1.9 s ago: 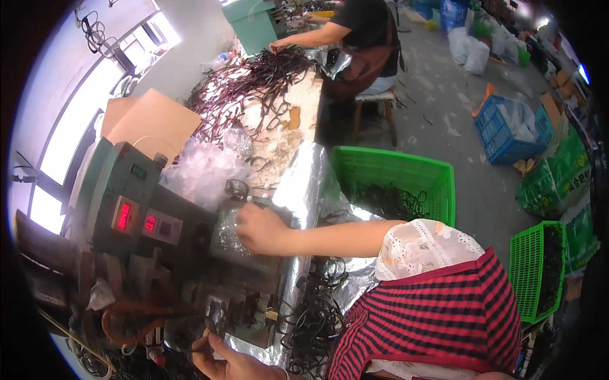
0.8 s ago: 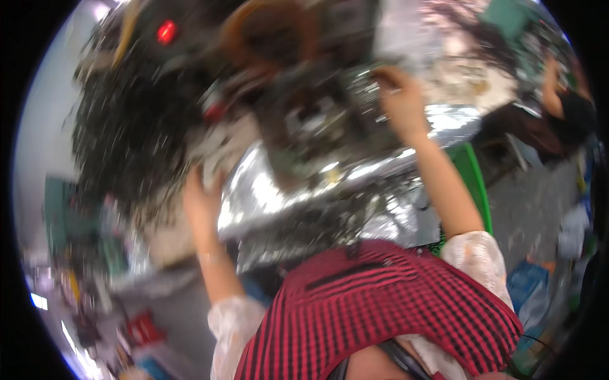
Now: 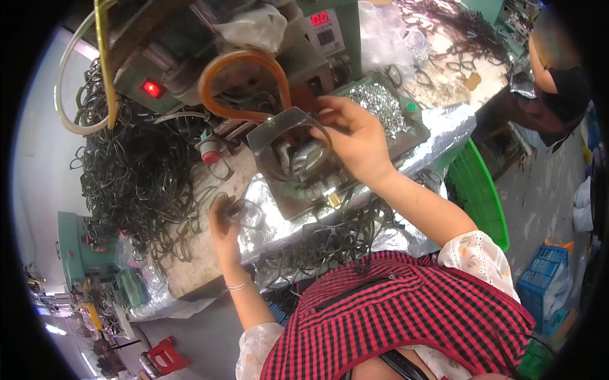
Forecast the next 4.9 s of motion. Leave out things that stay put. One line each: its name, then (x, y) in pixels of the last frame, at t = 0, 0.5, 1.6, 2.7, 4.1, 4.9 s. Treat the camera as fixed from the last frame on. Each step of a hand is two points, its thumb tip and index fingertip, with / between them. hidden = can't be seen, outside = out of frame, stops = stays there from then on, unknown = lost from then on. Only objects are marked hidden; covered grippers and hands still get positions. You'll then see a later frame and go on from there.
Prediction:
dark eyeglass frame: (231, 207) (187, 204) (279, 142) (371, 114) hidden hidden
dark eyeglass frame: hidden hidden hidden (222, 188) (269, 158) (364, 109)
left hand: (240, 214)/(227, 195) (199, 215)/(186, 202) (298, 172)/(282, 162) (224, 194)/(216, 189) (291, 181)/(282, 168) (172, 253)/(168, 253)
right hand: (319, 132)/(317, 106) (328, 154)/(309, 114) (374, 117)/(375, 113) (436, 134)/(432, 126) (384, 122)/(390, 119) (395, 102)/(389, 93)

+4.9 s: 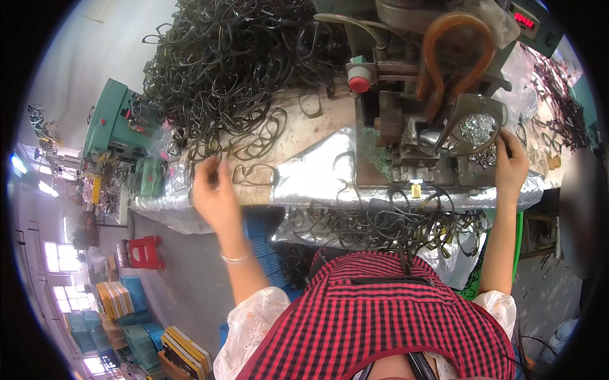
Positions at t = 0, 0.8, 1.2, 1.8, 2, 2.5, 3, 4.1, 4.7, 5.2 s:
dark eyeglass frame: (209, 152) (294, 98) (305, 93) (428, 112) (421, 117) (427, 121) (427, 121) hidden hidden hidden
dark eyeglass frame: hidden hidden hidden hidden hidden hidden hidden (335, 63) (414, 114) (468, 123)
left hand: (223, 162)/(217, 161) (299, 117)/(293, 112) (298, 117)/(296, 114) (411, 148)/(411, 135) (406, 150)/(406, 136) (280, 144)/(271, 136) (269, 141)/(264, 142) (331, 95)/(321, 83) (405, 150)/(408, 134) (395, 167)/(386, 137)
right hand: (498, 137)/(497, 126) (455, 126)/(460, 103) (439, 122)/(445, 96) (478, 141)/(482, 137) (481, 133)/(483, 131) (486, 133)/(488, 128) (487, 140)/(486, 133) (440, 136)/(447, 102) (480, 132)/(483, 130) (497, 134)/(498, 127)

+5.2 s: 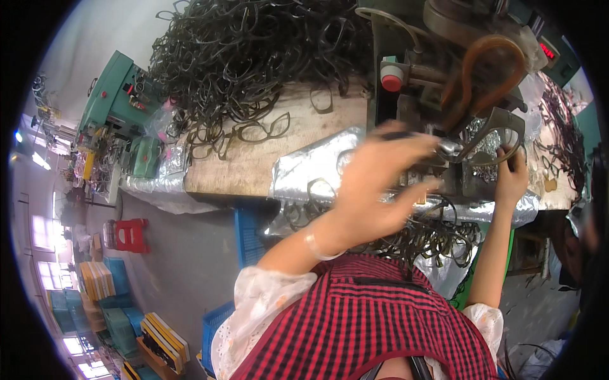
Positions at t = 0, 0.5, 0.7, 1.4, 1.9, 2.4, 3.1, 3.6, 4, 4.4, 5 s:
dark eyeglass frame: (263, 129) (276, 131) (285, 125) (327, 85) (417, 96) (451, 129) (488, 138) (488, 138) (488, 138) hidden hidden
dark eyeglass frame: (211, 145) (211, 145) hidden hidden hidden hidden (216, 142) (288, 129) (318, 116) (335, 38) (398, 115)
left hand: (415, 169)/(414, 139) (289, 137)/(286, 129) (296, 126)/(293, 124) (314, 104)/(310, 99) (398, 133)/(397, 118) (431, 153)/(434, 138) (216, 133)/(211, 128) (291, 135)/(278, 125) (319, 122)/(317, 119) (339, 64)/(337, 48) (432, 155)/(430, 134)
right hand: (502, 152)/(504, 146) (489, 156)/(491, 150) (507, 194)/(510, 189) (455, 132)/(465, 109) (476, 177)/(485, 156) (488, 150)/(491, 150) (499, 137)/(499, 129) (519, 198)/(518, 189) (458, 136)/(462, 114) (454, 133)/(459, 96) (478, 154)/(482, 149)

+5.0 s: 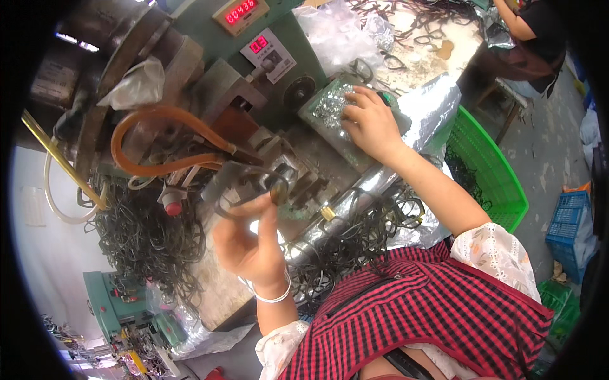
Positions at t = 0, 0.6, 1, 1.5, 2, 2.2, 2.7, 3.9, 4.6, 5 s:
dark eyeglass frame: (245, 188) (334, 111) (334, 111) (334, 111) (334, 111) hidden hidden hidden hidden hidden
dark eyeglass frame: hidden hidden (194, 286) (221, 267) (192, 221) (170, 202) (260, 178) (333, 129) stops
dark eyeglass frame: hidden hidden hidden hidden hidden hidden hidden (186, 186) (196, 236) (155, 224)
left hand: (268, 210)/(244, 208) (244, 255)/(227, 259) (195, 291)/(199, 293) (224, 272)/(224, 272) (202, 234)/(197, 233) (173, 236)/(164, 230) (272, 206)/(263, 201) (195, 192)/(201, 195) (204, 245)/(203, 245) (179, 233)/(172, 229)
right hand: (348, 121)/(347, 114) (362, 94)/(358, 87) (339, 108)/(336, 100) (386, 130)/(377, 121) (283, 157)/(275, 124) (276, 166)/(266, 130) (355, 118)/(356, 110) (380, 110)/(376, 102) (287, 153)/(281, 125) (278, 172)/(267, 135)

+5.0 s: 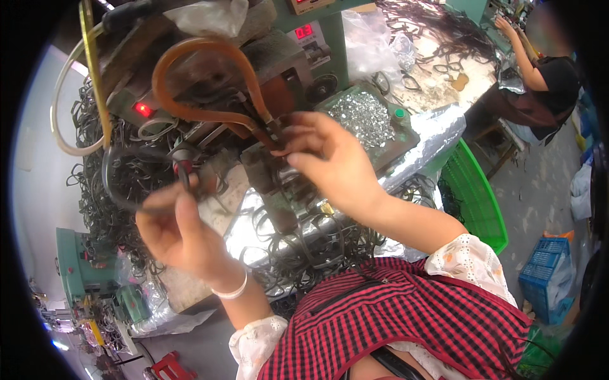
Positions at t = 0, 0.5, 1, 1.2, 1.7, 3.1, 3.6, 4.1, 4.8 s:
dark eyeglass frame: (164, 179) (271, 164) (286, 151) (286, 151) (286, 151) hidden hidden hidden hidden
dark eyeglass frame: hidden (213, 222) (213, 222) (213, 222) (225, 214) (270, 158) (318, 137) (331, 132) (331, 132)
dark eyeglass frame: hidden hidden hidden hidden hidden hidden hidden (171, 166) (177, 185)
left hand: (182, 197)/(174, 192) (285, 190)/(274, 182) (311, 215)/(289, 197) (325, 278)/(317, 251) (226, 206)/(214, 216) (285, 191)/(272, 182) (300, 185)/(291, 175) (174, 164)/(170, 166) (183, 197)/(183, 193)
right hand: (295, 158)/(291, 119) (366, 120)/(368, 115) (374, 103)/(376, 99) (379, 109)/(379, 102) (383, 116)/(382, 108) (384, 146)/(390, 136) (357, 129)/(355, 119) (354, 112)/(353, 105) (338, 138)/(330, 124)

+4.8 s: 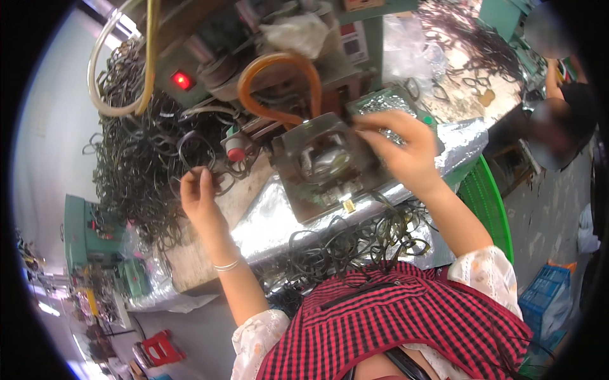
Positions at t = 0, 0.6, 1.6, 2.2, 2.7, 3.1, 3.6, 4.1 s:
dark eyeglass frame: (202, 161) (200, 142) (317, 152) (317, 152) (317, 152) (317, 152) hidden hidden
dark eyeglass frame: hidden hidden (237, 194) (244, 198) (227, 179) (192, 159) (312, 141) (354, 138)
left hand: (208, 174)/(208, 170) (212, 171)/(193, 158) (312, 206)/(292, 189) (235, 201)/(231, 198) (227, 189)/(224, 187) (200, 182)/(190, 174) (323, 177)/(313, 168) (334, 178)/(328, 168)
right hand: (374, 137)/(368, 122) (332, 141)/(332, 109) (407, 118)/(409, 113) (431, 137)/(430, 130) (347, 132)/(346, 110) (333, 138)/(334, 112) (396, 129)/(397, 119) (406, 114)/(406, 110)

